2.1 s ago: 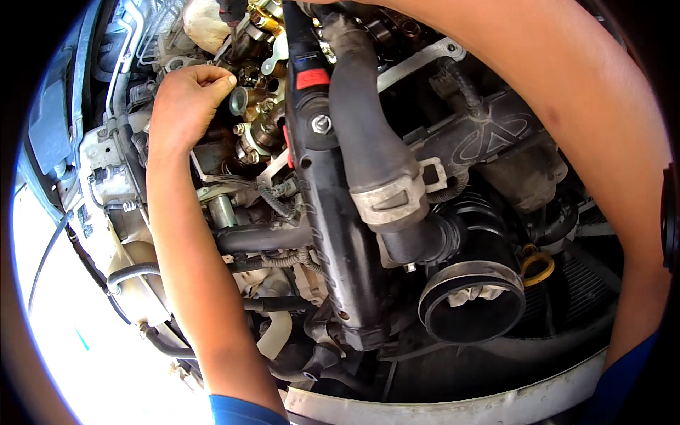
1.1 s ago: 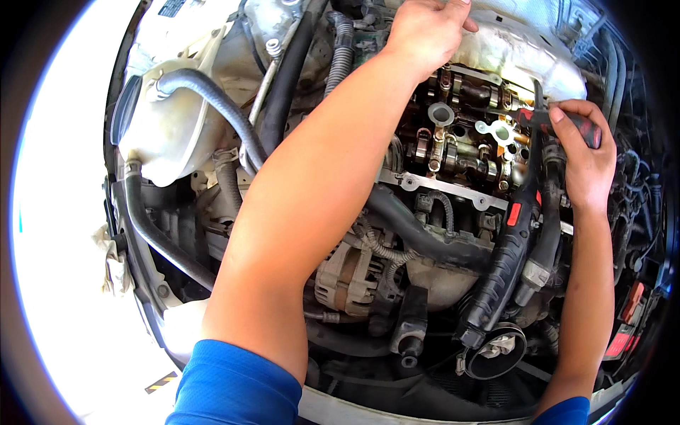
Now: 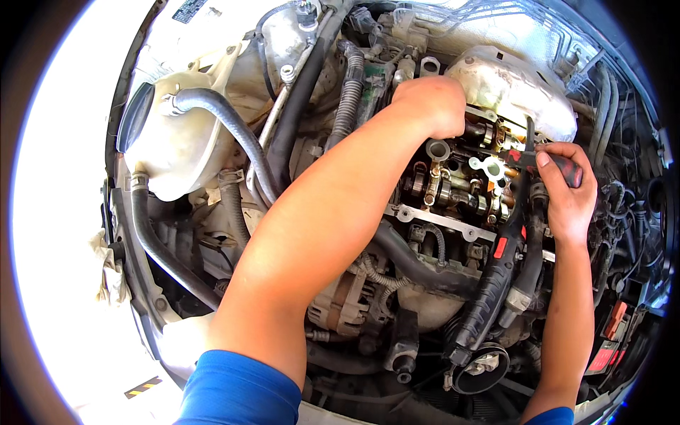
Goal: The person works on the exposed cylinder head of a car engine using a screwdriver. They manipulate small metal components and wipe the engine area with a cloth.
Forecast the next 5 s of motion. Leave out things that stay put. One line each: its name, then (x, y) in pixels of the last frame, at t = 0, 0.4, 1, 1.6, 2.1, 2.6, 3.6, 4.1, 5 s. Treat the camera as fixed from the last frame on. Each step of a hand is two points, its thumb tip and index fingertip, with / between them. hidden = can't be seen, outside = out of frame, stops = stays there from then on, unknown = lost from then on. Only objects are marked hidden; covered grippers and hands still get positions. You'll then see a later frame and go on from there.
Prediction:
red and black screwdriver: (529, 159) (530, 160) (534, 158) (531, 154) (534, 145) (543, 154) (431, 249) (427, 251) (487, 270)
left hand: (449, 125)/(444, 120) (445, 135)/(439, 126) (448, 140)/(447, 123) (438, 141)/(444, 128) (443, 139)/(449, 126) (443, 143)/(446, 127) (448, 140)/(448, 124) (445, 138)/(446, 124) (441, 136)/(437, 124)
right hand: (541, 155)/(545, 151) (545, 155)/(549, 150) (548, 149)/(550, 145) (539, 143)/(544, 140) (553, 137)/(550, 128) (563, 144)/(569, 142) (439, 270)/(442, 256) (431, 268)/(436, 257) (494, 303)/(507, 277)

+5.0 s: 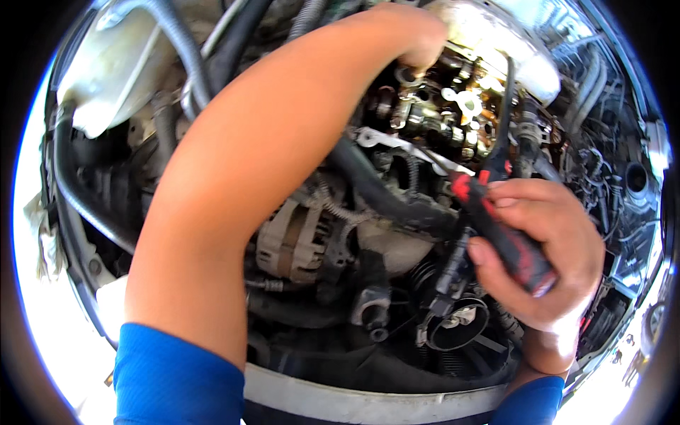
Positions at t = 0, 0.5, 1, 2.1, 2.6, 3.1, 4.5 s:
red and black screwdriver: (475, 202) (443, 182) (578, 179) (476, 185) (460, 200) (458, 196) (579, 89)
left hand: (410, 66)/(407, 55) (404, 70)/(412, 58) (403, 71)/(412, 61) (418, 53)/(419, 47) (418, 70)/(422, 57) (415, 63)/(419, 57) (404, 70)/(410, 59)
right hand: (482, 243)/(503, 210) (441, 223)/(456, 193) (612, 215)/(626, 181) (485, 216)/(497, 187) (464, 245)/(471, 209) (464, 234)/(470, 203) (618, 133)/(606, 116)

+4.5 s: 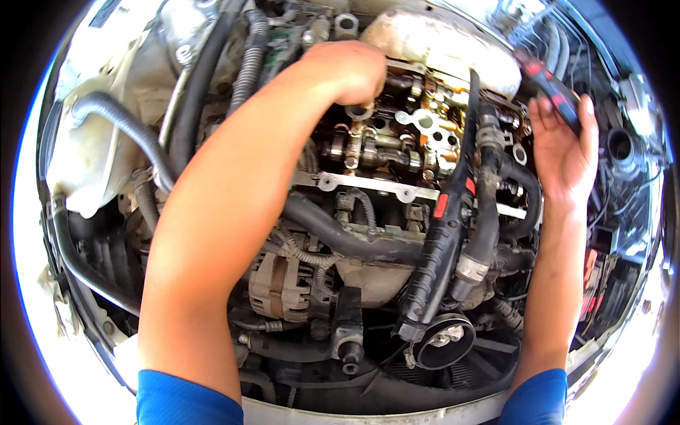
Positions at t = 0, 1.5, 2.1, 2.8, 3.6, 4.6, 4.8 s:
red and black screwdriver: (539, 74) (517, 81) (511, 81) (511, 85) (499, 83) (580, 159) (557, 172)
left hand: (361, 101)/(365, 88) (379, 87)/(368, 79) (379, 90)/(368, 81) (376, 89)/(364, 80) (373, 86)/(360, 76) (367, 85)/(355, 75) (368, 81)/(351, 75)
right hand: (590, 109)/(573, 95) (562, 104)/(548, 91) (560, 102)/(546, 90) (559, 103)/(543, 92) (550, 90)/(536, 93) (600, 180)/(605, 159) (568, 189)/(575, 174)

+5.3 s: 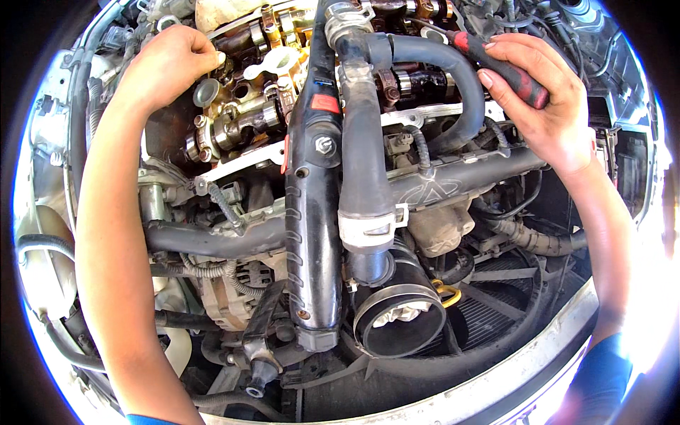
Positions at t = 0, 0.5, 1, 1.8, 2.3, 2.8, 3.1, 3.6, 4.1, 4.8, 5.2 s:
red and black screwdriver: (474, 48) (474, 42) (469, 46) outside outside outside outside outside outside outside hidden
left hand: (215, 59)/(200, 63) (216, 59)/(201, 62) (219, 59)/(205, 61) (218, 65)/(208, 67) (214, 38)/(204, 41) outside outside outside/(144, 2) outside/(148, 1) outside (191, 9)/(187, 23)

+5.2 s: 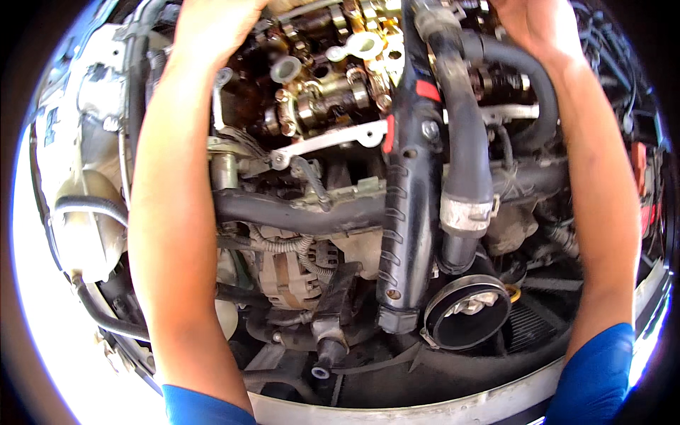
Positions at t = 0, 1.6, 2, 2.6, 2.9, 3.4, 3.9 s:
left hand: outside (302, 48)/(290, 4) (299, 47)/(289, 5) (302, 51)/(302, 1) (300, 55)/(289, 7) (296, 58)/(283, 11) (293, 60)/(306, 31)

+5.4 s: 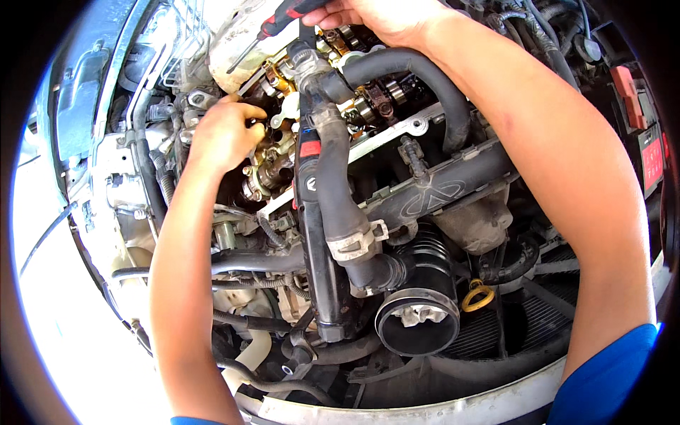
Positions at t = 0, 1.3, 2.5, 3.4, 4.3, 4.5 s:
red and black screwdriver: (278, 21) (328, 13) (166, 76) (172, 75) stops
left hand: (257, 130)/(258, 114) (237, 89)/(230, 82) (171, 79)/(166, 75) (178, 79)/(174, 72) stops
right hand: outside outside (285, 103)/(294, 108) (287, 99)/(295, 108) (286, 105)/(292, 117) (283, 108)/(292, 118)

